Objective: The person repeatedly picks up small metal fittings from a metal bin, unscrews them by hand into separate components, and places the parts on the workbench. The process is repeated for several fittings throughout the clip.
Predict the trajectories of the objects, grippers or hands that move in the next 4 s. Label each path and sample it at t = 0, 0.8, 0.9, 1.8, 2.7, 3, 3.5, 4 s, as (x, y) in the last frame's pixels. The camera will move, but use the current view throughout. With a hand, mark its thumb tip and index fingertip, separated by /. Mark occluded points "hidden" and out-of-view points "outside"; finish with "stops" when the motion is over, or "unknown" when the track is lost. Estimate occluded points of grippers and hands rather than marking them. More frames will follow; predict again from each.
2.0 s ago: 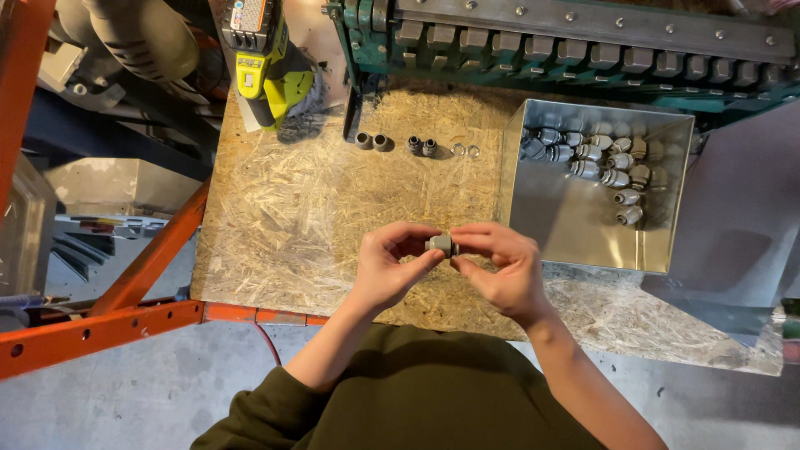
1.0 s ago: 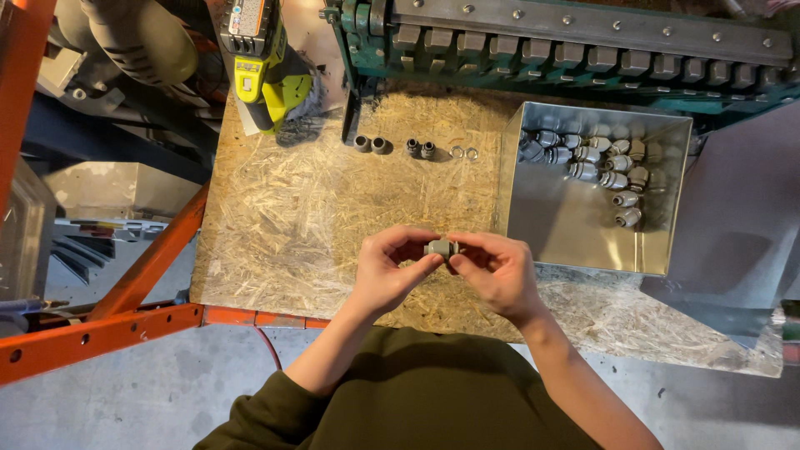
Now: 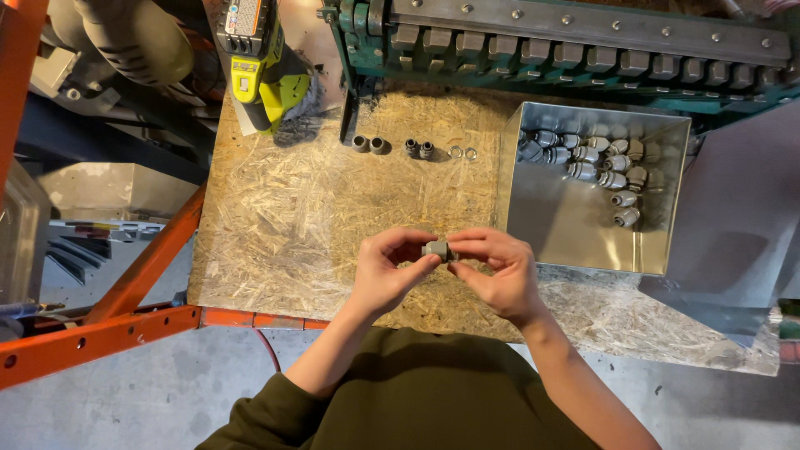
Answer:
grey conduit fitting with cap: (438, 250) (398, 240) (394, 240) (391, 235) (424, 239) (426, 236) (433, 237) (430, 248)
thin metal locknut ring: (454, 251) (462, 180) (467, 177) (467, 169) stops
left hand: (440, 258)/(434, 236) (399, 246)/(389, 230) (395, 246)/(385, 230) (394, 242)/(383, 222) (424, 242)/(424, 230) (427, 240)/(427, 230) (440, 249)/(436, 222) (430, 256)/(429, 239)
right hand: (445, 265)/(449, 241) (454, 187)/(462, 175) (459, 184)/(469, 171) (441, 201)/(446, 190) (427, 240)/(428, 238) (432, 235)/(433, 238) (451, 225)/(444, 238) (449, 262)/(441, 262)

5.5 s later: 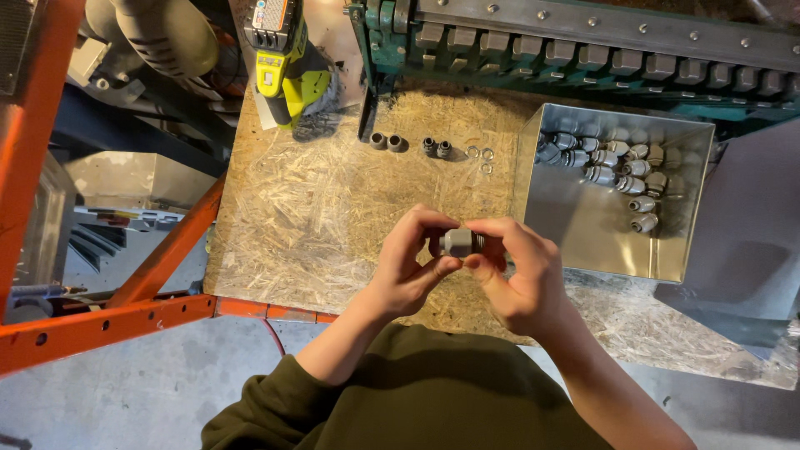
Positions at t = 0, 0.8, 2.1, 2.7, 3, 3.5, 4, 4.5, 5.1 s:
grey conduit fitting with cap: (460, 243) (460, 247) (455, 243) (453, 240) (457, 241) (457, 247) (392, 194) (341, 158) (346, 154)
left hand: (460, 260)/(456, 223) (469, 259)/(453, 241) (457, 254)/(449, 229) (455, 253)/(445, 230) (456, 253)/(448, 230) (461, 257)/(455, 238) (406, 205)/(395, 184) (349, 169)/(339, 160) (362, 190)/(340, 167)
right hand: (461, 258)/(466, 229) (468, 256)/(470, 232) (463, 259)/(461, 238) (462, 254)/(464, 235) (461, 250)/(469, 233) (451, 251)/(463, 238) (453, 252)/(452, 229) (473, 255)/(471, 237) (528, 235)/(529, 220)

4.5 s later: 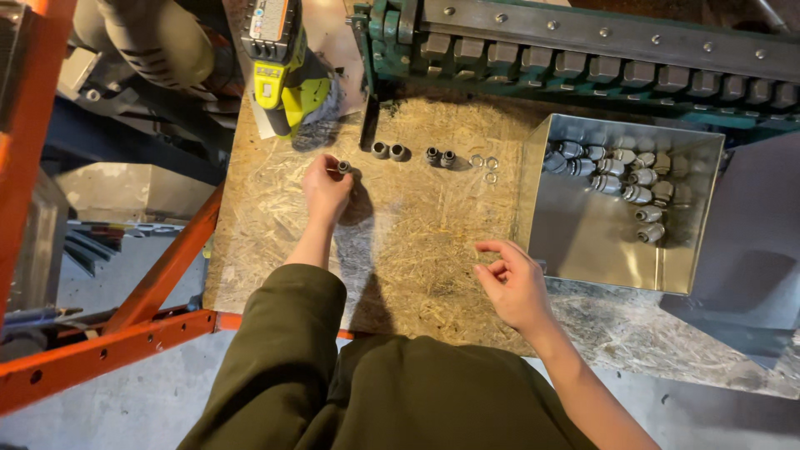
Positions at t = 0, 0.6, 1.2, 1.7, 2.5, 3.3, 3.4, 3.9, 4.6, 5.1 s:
grey threaded fitting body: (554, 162) (554, 162) (554, 162) (559, 161) (569, 203) (471, 251) (471, 251) (472, 250) (477, 256) (479, 260)
grey domed cap nut: hidden hidden hidden hidden hidden (477, 249) (477, 248) (476, 244) (471, 237) (454, 251)
left hand: (350, 177)/(339, 167) (363, 199)/(340, 176) (399, 252)/(395, 242) (398, 260)/(398, 250) (422, 261)/(420, 246) (460, 256)/(457, 244) (462, 254)/(458, 246) (451, 237)/(454, 261) (460, 250)/(458, 264) (461, 270)/(454, 239)
right hand: (478, 269)/(476, 250) (533, 247)/(534, 231) (559, 179)/(563, 164) (564, 180)/(565, 170) (552, 199)/(559, 196) (473, 248)/(470, 242) (473, 252)/(473, 242) (467, 266)/(481, 226) (476, 251)/(470, 233) (462, 263)/(468, 242)

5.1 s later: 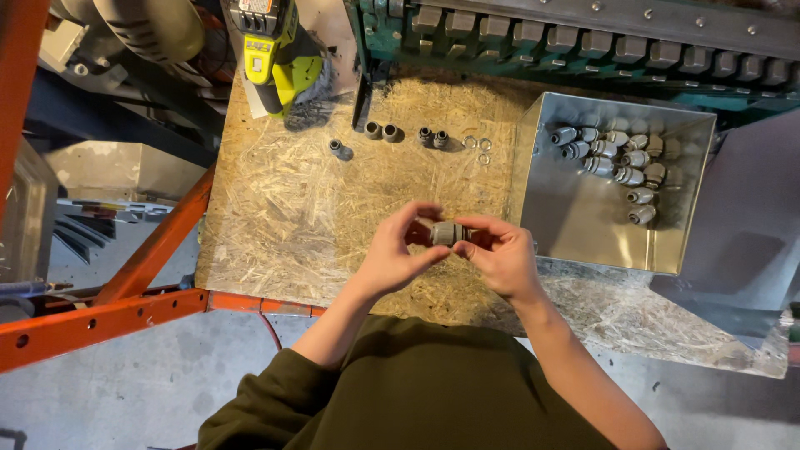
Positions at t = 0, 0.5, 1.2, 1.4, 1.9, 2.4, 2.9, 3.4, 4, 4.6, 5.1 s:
grey conduit fitting with cap: (336, 146) (336, 146) (336, 146) (336, 146) (336, 146) (336, 146) (336, 146) (336, 146) (336, 146) (333, 148) (295, 124)
thin metal locknut ring: (484, 160) (484, 160) (484, 160) (484, 160) (484, 160) (484, 160) (488, 161) (467, 164) (419, 184) (369, 205) (369, 205)
grey threaded fitting body: (459, 233) (460, 234) (460, 238) (457, 237) (466, 234) (472, 234) (508, 240) (520, 244) (454, 237) (439, 231) (439, 228)
grey domed cap nut: (441, 233) (444, 232) (441, 238) (434, 232) (365, 149) stops
left hand: (447, 249)/(441, 219) (448, 247)/(441, 226) (454, 259)/(445, 217) (446, 240)/(441, 223) (367, 155)/(361, 151) (368, 152)/(358, 146) (478, 186)/(482, 174) (468, 191)/(468, 185) (384, 217)/(383, 213) (344, 155)/(336, 143) (329, 169)/(308, 137)
right hand: (449, 243)/(455, 222) (447, 248)/(457, 222) (447, 252)/(459, 226) (449, 251)/(462, 225) (459, 248)/(472, 225) (465, 247)/(478, 226) (502, 252)/(516, 233) (516, 258)/(531, 239) (453, 250)/(464, 227) (436, 244)/(449, 220) (436, 239)/(448, 217)

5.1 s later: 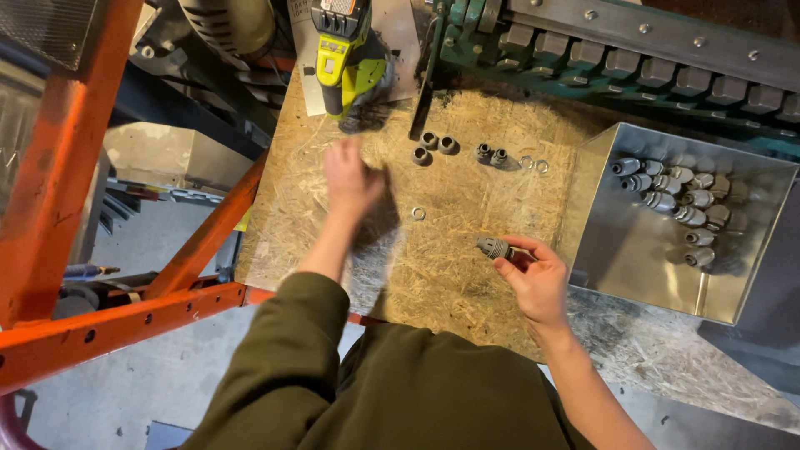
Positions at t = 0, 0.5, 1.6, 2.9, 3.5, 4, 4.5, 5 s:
grey conduit fitting with cap: (351, 122) (350, 154) (364, 163) (367, 158) (358, 159) (367, 161) stops
grey threaded fitting body: (494, 247) (493, 253) (490, 253) (492, 260) (491, 262) (493, 257) (510, 270) (513, 280)
left hand: (378, 172)/(363, 137) (373, 184)/(375, 170) (410, 214)/(411, 192) (367, 177)/(369, 150) (358, 171)/(356, 152) (456, 239)/(463, 209) (506, 273)/(513, 256) (515, 291)/(510, 270)
right hand: (490, 259)/(504, 237) (490, 265)/(505, 242) (487, 265)/(500, 243) (488, 272)/(500, 249) (487, 273)/(500, 249) (492, 268)/(504, 248) (499, 286)/(516, 259) (513, 290)/(518, 270)

